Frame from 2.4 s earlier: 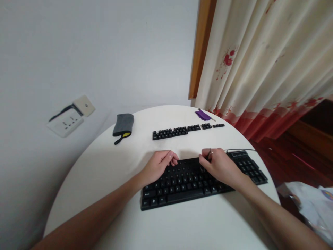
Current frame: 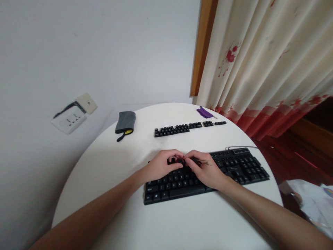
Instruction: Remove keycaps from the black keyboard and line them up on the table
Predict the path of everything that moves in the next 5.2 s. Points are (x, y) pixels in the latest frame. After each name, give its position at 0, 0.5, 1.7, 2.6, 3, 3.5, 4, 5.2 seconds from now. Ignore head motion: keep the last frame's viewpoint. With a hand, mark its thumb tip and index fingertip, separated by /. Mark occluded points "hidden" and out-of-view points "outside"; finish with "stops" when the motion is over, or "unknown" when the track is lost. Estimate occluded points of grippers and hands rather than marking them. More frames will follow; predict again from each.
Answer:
wire keycap puller with black handle: (196, 161) (199, 156) (197, 156) (200, 133) (204, 132) (211, 130) (220, 128) (209, 160)
black keycap: (181, 160) (177, 155) (188, 152) (194, 133) (192, 131) stops
left hand: (182, 166)/(185, 160) (179, 158)/(183, 153) (177, 150)/(181, 151) (178, 153)/(181, 159) stops
right hand: (187, 160)/(184, 163) (195, 149)/(194, 159) (191, 155)/(190, 154) (196, 135)/(197, 135) (195, 132)/(195, 133) (194, 132)/(194, 133) (221, 116)/(211, 125) (203, 158)/(207, 166)

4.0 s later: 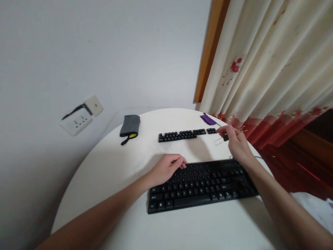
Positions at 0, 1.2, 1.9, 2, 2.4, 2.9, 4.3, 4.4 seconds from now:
wire keycap puller with black handle: (226, 137) (214, 168) (223, 154) (223, 154) (215, 159) (204, 170) (219, 164) (221, 165)
black keycap: hidden hidden hidden hidden (208, 164) (188, 169) (186, 164) (187, 164)
left hand: (184, 160)/(187, 167) (185, 159)/(187, 165) (184, 159)/(188, 165) (184, 159)/(187, 165) (186, 162)/(188, 163) (187, 175)/(190, 167) (186, 166)/(189, 164) (186, 167)/(190, 164)
right hand: (228, 125)/(217, 132) (209, 166)/(213, 174) (214, 158)/(216, 165) (214, 158)/(216, 164) (210, 151)/(212, 159) (195, 173)/(191, 172) (213, 154)/(205, 163) (213, 156)/(205, 162)

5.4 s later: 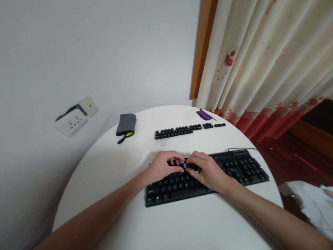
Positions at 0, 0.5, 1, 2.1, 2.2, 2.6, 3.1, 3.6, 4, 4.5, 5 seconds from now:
wire keycap puller with black handle: (197, 169) (204, 136) (201, 134) hidden hidden (211, 143) (224, 158) (222, 158) (222, 156) (222, 156) (225, 155)
black keycap: (185, 166) (199, 135) (196, 134) (195, 132) stops
left hand: (184, 170)/(184, 163) (183, 166)/(184, 166) (183, 165)/(184, 167) (182, 163)/(184, 168) stops
right hand: (188, 169)/(185, 167) (201, 137)/(202, 137) (199, 136)/(200, 137) (198, 132)/(199, 134) (199, 126)/(200, 132) (211, 131)/(205, 143) (218, 150)/(220, 161) (212, 154)/(218, 164) (214, 150)/(216, 161) (214, 149)/(216, 161) (218, 145)/(219, 156)

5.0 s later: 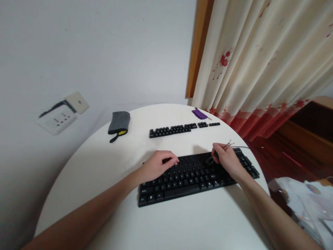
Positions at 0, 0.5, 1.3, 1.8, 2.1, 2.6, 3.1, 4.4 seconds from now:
wire keycap puller with black handle: (219, 153) (199, 168) (195, 167) (197, 166) (197, 167) (203, 168) (196, 174) (199, 131)
black keycap: (210, 161) (181, 167) (178, 164) (178, 166) (177, 166) (177, 161) (182, 169) (193, 132)
left hand: (177, 159)/(179, 165) (179, 172)/(183, 162) (176, 169)/(182, 160) (179, 170)/(179, 167) (178, 171)/(179, 168) (176, 165)/(177, 162) (179, 173)/(180, 169) (171, 153)/(178, 163)
right hand: (212, 144)/(213, 155) (190, 169)/(188, 168) (188, 168)/(185, 167) (189, 167)/(187, 167) (190, 168)/(189, 169) (196, 161)/(197, 171) (185, 175)/(183, 169) (195, 133)/(197, 134)

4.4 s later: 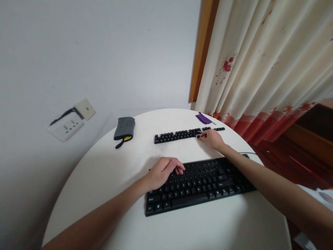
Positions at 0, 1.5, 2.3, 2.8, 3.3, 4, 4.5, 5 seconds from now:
wire keycap puller with black handle: (204, 136) (238, 144) (231, 164) (231, 165) (232, 164) (230, 165) (234, 164) (205, 162)
black keycap: hidden hidden hidden hidden hidden hidden (224, 168) (192, 164)
left hand: (179, 160)/(185, 170) (181, 161)/(185, 172) (182, 162)/(184, 172) (181, 163)/(185, 172) (181, 163)/(185, 172) (181, 163)/(185, 172) (182, 163)/(185, 173) (185, 171)/(188, 157)
right hand: (200, 138)/(202, 139) (242, 132)/(228, 141) (227, 156)/(226, 165) (228, 156)/(226, 165) (230, 153)/(228, 164) (227, 155)/(225, 166) (234, 152)/(230, 163) (201, 154)/(198, 162)

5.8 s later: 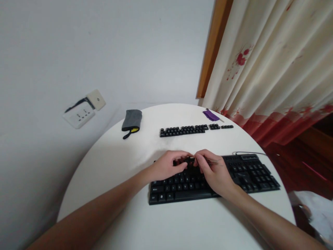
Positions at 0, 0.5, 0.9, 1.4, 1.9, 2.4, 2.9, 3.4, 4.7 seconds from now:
wire keycap puller with black handle: (203, 162) (215, 158) (199, 166) (209, 151) (215, 133) (215, 133) hidden hidden (257, 142)
black keycap: (189, 161) (188, 158) (190, 160) (200, 148) (210, 135) (210, 133) (207, 131) (207, 130) (211, 129)
left hand: (187, 164)/(194, 159) (186, 160)/(189, 156) (186, 160)/(189, 157) (187, 157)/(191, 156) (187, 159)/(189, 163) unknown
right hand: (198, 156)/(196, 163) (207, 151)/(203, 160) (192, 164)/(188, 158) (202, 150)/(201, 148) (213, 136)/(214, 135) (212, 137)/(215, 137) (209, 134)/(212, 133) (209, 133)/(211, 133) (268, 128)/(247, 135)

